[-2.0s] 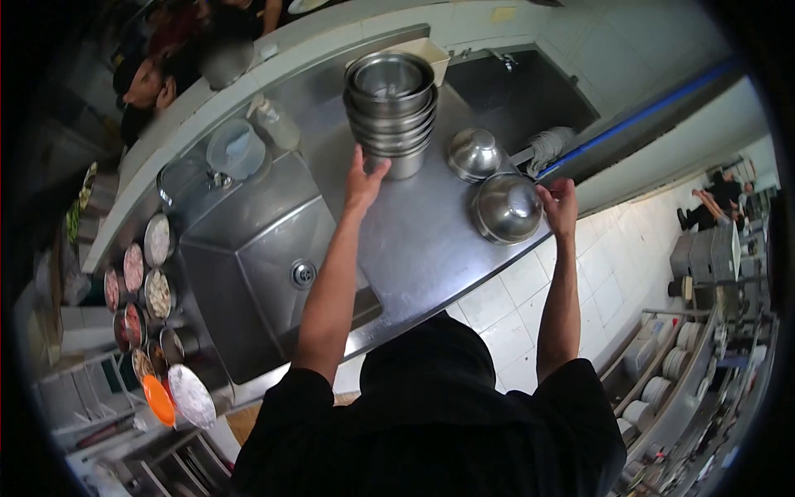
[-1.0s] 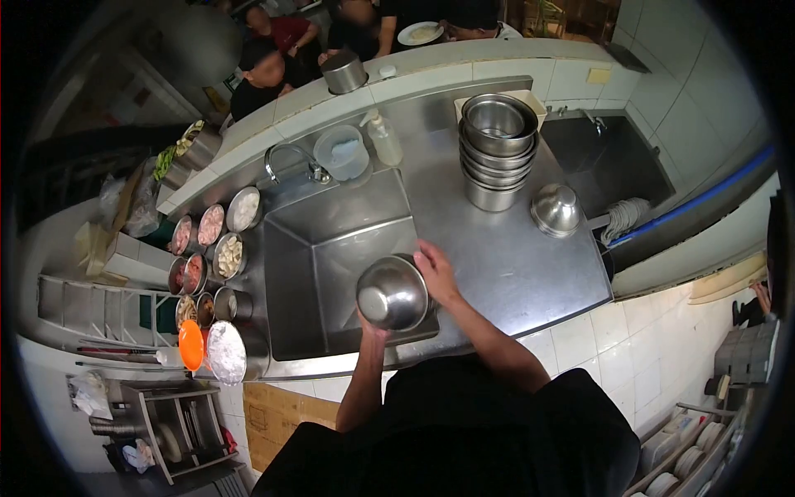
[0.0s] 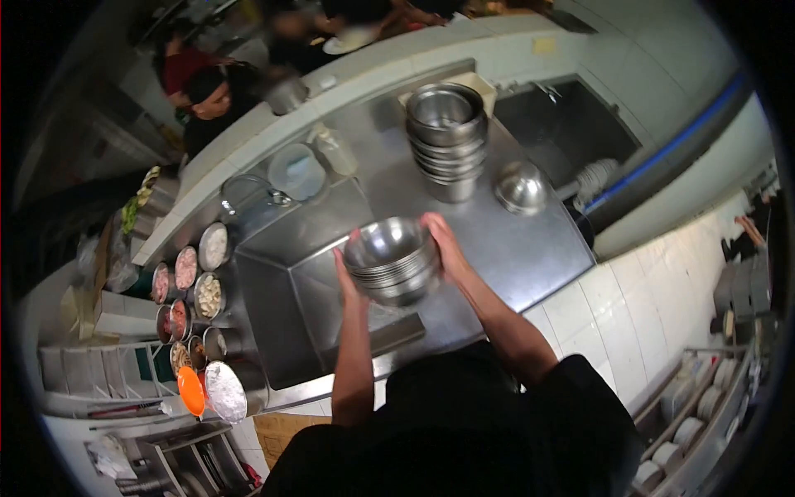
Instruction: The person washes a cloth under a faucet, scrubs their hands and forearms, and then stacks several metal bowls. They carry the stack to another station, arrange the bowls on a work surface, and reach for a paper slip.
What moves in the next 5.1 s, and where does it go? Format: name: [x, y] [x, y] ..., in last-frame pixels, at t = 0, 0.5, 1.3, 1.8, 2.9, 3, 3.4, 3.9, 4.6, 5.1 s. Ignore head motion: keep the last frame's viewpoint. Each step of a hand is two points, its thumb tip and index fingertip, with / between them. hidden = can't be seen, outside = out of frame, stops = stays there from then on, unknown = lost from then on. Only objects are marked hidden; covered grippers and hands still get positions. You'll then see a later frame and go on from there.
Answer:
stack of large steel bowls: [391, 260] [413, 231] [416, 214] [416, 214] [460, 283] [482, 304] [581, 373] [636, 396] [657, 424] [716, 406]
stack of small steel bowls: [522, 188] [520, 188] [360, 309] [363, 320] [361, 319] [376, 319] [491, 303] [588, 324] [706, 336] [715, 349]
left hand: [333, 250]/[358, 235] [389, 246]/[373, 234] [333, 305]/[355, 296] [305, 313]/[325, 295] [346, 322]/[350, 314] [359, 320]/[363, 310] [476, 310]/[479, 300] [583, 321]/[581, 312] [711, 327]/[711, 325] [719, 343]/[717, 341]
right hand: [431, 223]/[419, 222] [496, 177]/[496, 167] [382, 284]/[389, 268] [390, 286]/[384, 289] [480, 305]/[483, 285] [501, 324]/[505, 303] [581, 391]/[588, 376] [634, 414]/[639, 405] [650, 434]/[647, 437] [714, 416]/[711, 418]

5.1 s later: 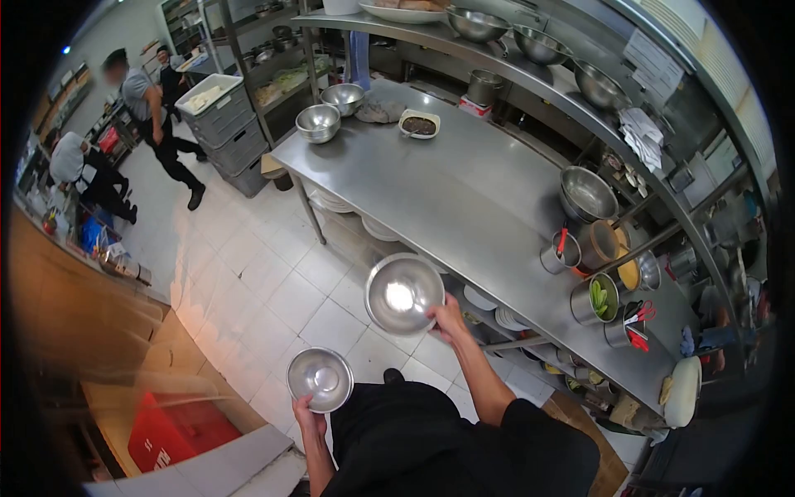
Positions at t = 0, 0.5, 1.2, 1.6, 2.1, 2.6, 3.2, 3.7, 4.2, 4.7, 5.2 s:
stack of large steel bowls: [405, 294] [379, 160] [369, 150] [369, 150] [369, 150] [369, 150] [369, 150] [369, 150] [369, 150] [352, 116] [341, 93]
stack of small steel bowls: [319, 379] [263, 294] [284, 175] [295, 141] [259, 153] [298, 144] [308, 121] [307, 120] [307, 120] [307, 120] [320, 127]
small steel mixing bowls: [318, 123] [318, 123] [320, 124] [307, 105] [321, 113] [310, 121] [309, 121] [308, 119] [308, 119] [308, 119] [321, 122]
large steel mixing bowl: [343, 98] [343, 98] [343, 98] [343, 98] [343, 98] [343, 98] [343, 98] [361, 96] [369, 130] [354, 107] [341, 88]
left hand: [310, 396]/[305, 381] [260, 316]/[256, 303] [272, 201]/[271, 192] [289, 160]/[288, 152] [255, 173]/[256, 165] [288, 142]/[301, 147] [287, 133]/[296, 141] [277, 147]/[288, 155] [286, 146]/[293, 151] [295, 147]/[293, 148] [311, 144]/[304, 151]
right hand: [427, 312]/[429, 296] [376, 172]/[375, 176] [323, 139]/[335, 138] [321, 115]/[326, 112] [340, 111]/[338, 106] [328, 113]/[325, 111] [343, 98]/[357, 102] [374, 104]/[378, 105] [386, 139]/[397, 138] [372, 108]/[377, 108] [346, 101]/[349, 104]

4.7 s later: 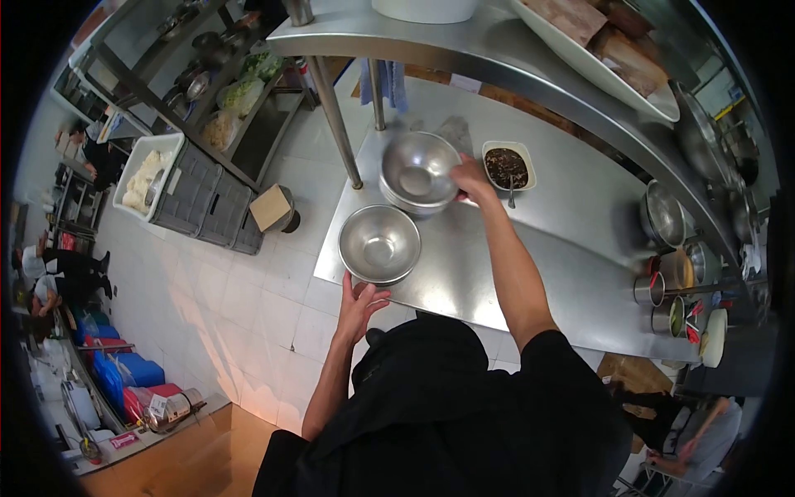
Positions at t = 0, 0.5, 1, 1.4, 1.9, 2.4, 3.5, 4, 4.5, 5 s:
stack of large steel bowls: [417, 181] [378, 139] stops
stack of small steel bowls: [379, 246] [385, 227] [388, 220] stops
small steel mixing bowls: [379, 242] [385, 219] [386, 209] stops
large steel mixing bowl: [420, 169] [378, 132] stops
left hand: [372, 286]/[352, 268] [386, 262]/[362, 255] [367, 297]/[375, 284] [395, 382]/[394, 379] [398, 414]/[397, 411] [447, 394]/[443, 391] [423, 411]/[422, 407] [431, 413]/[430, 409] [405, 408]/[404, 402] [466, 442]/[461, 436]
right hand: [454, 170]/[452, 160] [414, 172]/[411, 166] [446, 264]/[439, 255] [522, 394]/[515, 379] unknown

